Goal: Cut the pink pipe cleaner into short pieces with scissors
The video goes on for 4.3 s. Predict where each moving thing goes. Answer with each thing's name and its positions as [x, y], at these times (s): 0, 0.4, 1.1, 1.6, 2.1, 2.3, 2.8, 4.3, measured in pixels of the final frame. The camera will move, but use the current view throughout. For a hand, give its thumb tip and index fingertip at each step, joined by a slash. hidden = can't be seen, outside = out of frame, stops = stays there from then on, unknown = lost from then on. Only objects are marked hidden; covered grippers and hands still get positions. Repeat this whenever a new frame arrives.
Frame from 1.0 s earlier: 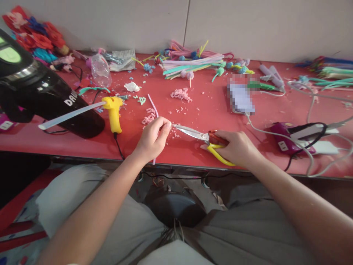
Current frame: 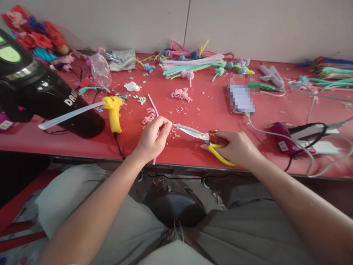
left hand: [171, 124]/[169, 131] [170, 124]/[168, 132] [170, 122]/[166, 132] [171, 123]/[167, 132] [170, 124]/[168, 133] [170, 124]/[167, 133] [171, 124]/[169, 132] [168, 96]/[169, 95]
right hand: [202, 147]/[225, 146] [202, 146]/[226, 146] [202, 147]/[224, 147] [201, 147]/[225, 146] [202, 145]/[225, 146] [202, 146]/[225, 146] [202, 145]/[224, 146] [209, 146]/[222, 145]

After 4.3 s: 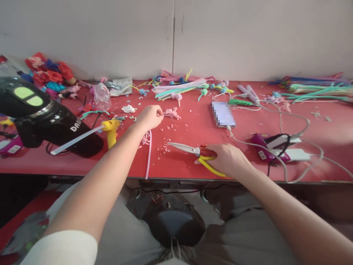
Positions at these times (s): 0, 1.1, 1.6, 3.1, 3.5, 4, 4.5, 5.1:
scissors with yellow and red handles: [197, 152] [199, 127] [186, 128] [184, 134] [191, 137] [198, 155] [197, 158] [196, 158]
short pink pipe cleaner piece: [164, 115] [170, 132] [175, 146] [174, 150] [169, 151] [167, 149] stops
left hand: [160, 116]/[161, 115] [166, 132]/[165, 134] [171, 148]/[170, 149] [173, 151]/[170, 153] [167, 150]/[168, 153] [164, 150]/[164, 154] stops
right hand: [197, 159]/[210, 157] [187, 140]/[199, 142] [173, 146]/[186, 146] [174, 151]/[184, 148] [182, 151]/[197, 150] [195, 166]/[213, 165] stops

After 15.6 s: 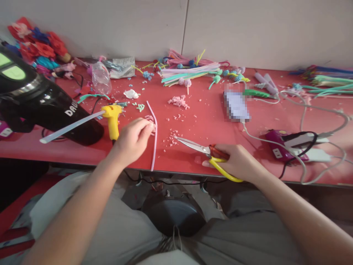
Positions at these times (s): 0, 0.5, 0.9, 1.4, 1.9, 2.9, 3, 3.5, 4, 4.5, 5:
scissors with yellow and red handles: [207, 151] [204, 149] [209, 148] [215, 141] [213, 125] [211, 116] [209, 116] [208, 121] [206, 143] [204, 149] [204, 149]
short pink pipe cleaner piece: hidden hidden [170, 100] [168, 99] [173, 100] [189, 141] [189, 139] [183, 135] [170, 131] stops
left hand: [153, 127]/[155, 133] [153, 109]/[155, 108] [169, 102]/[167, 101] [165, 100]/[165, 101] [174, 103]/[171, 109] [188, 143]/[185, 139] [189, 143]/[186, 138] [181, 135]/[180, 139] [168, 131]/[167, 139] stops
right hand: [204, 163]/[224, 160] [203, 159]/[221, 159] [208, 157]/[222, 155] [212, 150]/[229, 151] [204, 134]/[217, 138] [191, 134]/[204, 134] [189, 135]/[203, 134] [189, 137]/[205, 140] [199, 157]/[220, 156] [199, 161]/[223, 160] [198, 160]/[222, 160]

